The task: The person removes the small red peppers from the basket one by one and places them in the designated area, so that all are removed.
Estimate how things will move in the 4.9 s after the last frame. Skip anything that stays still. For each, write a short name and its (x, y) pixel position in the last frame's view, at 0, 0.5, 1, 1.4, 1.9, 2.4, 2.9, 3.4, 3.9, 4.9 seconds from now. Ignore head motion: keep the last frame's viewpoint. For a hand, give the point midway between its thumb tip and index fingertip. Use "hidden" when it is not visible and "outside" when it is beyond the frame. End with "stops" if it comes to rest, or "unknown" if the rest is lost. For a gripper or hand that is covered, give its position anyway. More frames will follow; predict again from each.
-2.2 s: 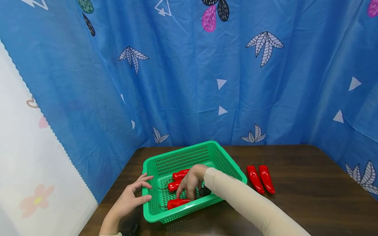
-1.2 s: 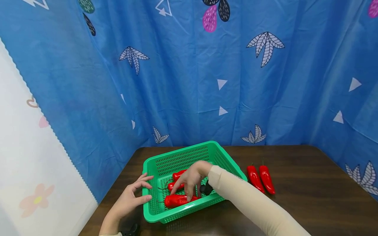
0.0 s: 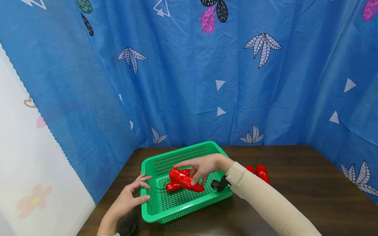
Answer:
red chili pepper: (186, 181) (190, 173) (198, 167) (213, 165) (234, 161) (248, 162) (256, 164) (271, 166) (273, 174) (274, 181)
right hand: (182, 178) (186, 169) (196, 161) (214, 156) (236, 154) (249, 154) (258, 156) (274, 160) (280, 169) (279, 176)

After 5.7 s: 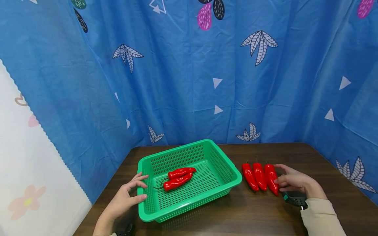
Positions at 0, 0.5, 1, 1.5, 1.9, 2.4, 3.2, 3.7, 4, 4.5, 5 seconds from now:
right hand: (277, 175) (277, 174) (267, 160) (232, 141) (199, 147) (186, 156) (177, 166) (178, 171) (180, 173) stops

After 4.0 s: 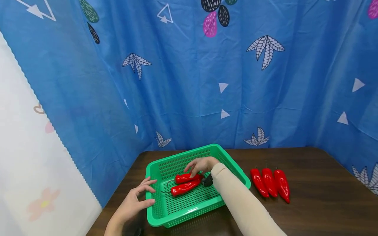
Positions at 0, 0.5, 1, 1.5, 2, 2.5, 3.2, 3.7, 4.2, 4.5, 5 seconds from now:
red chili pepper: (188, 178) (188, 179) (188, 179) (188, 179) (189, 180) (188, 181) (188, 180) (186, 175) (185, 172) (189, 174) (197, 171)
right hand: (187, 177) (189, 179) (188, 180) (188, 180) (189, 182) (188, 183) (187, 181) (184, 176) (183, 173) (187, 173) (196, 170)

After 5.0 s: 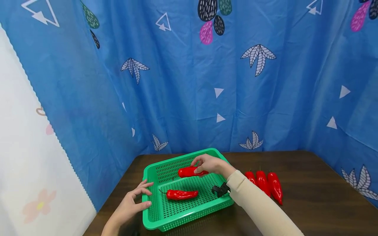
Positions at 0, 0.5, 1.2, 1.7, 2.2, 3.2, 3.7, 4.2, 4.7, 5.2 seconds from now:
red chili pepper: (193, 172) (199, 166) (206, 163) (222, 170) (239, 178) (274, 209) (277, 219) (277, 223) (274, 223) (275, 220)
right hand: (192, 172) (197, 166) (207, 164) (224, 171) (241, 177) (277, 210) (280, 222) (278, 224) (277, 225) (282, 207)

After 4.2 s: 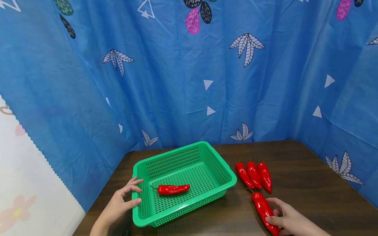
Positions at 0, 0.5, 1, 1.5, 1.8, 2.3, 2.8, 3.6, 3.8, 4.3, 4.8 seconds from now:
right hand: (267, 213) (266, 215) (271, 197) (239, 169) (212, 160) (178, 158) (172, 179) (170, 185) (170, 187) (173, 190) (174, 192)

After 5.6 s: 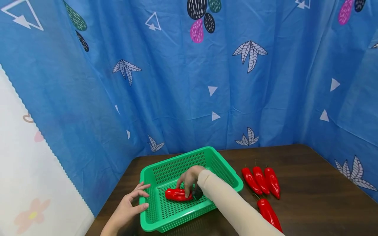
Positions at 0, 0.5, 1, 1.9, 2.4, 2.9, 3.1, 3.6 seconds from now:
red chili pepper: (179, 195) (177, 190) (179, 180) (200, 167) (243, 174) (276, 203) (281, 212) hidden
right hand: (180, 197) (175, 192) (176, 180) (200, 164) (244, 169) (279, 198) (285, 207) unknown

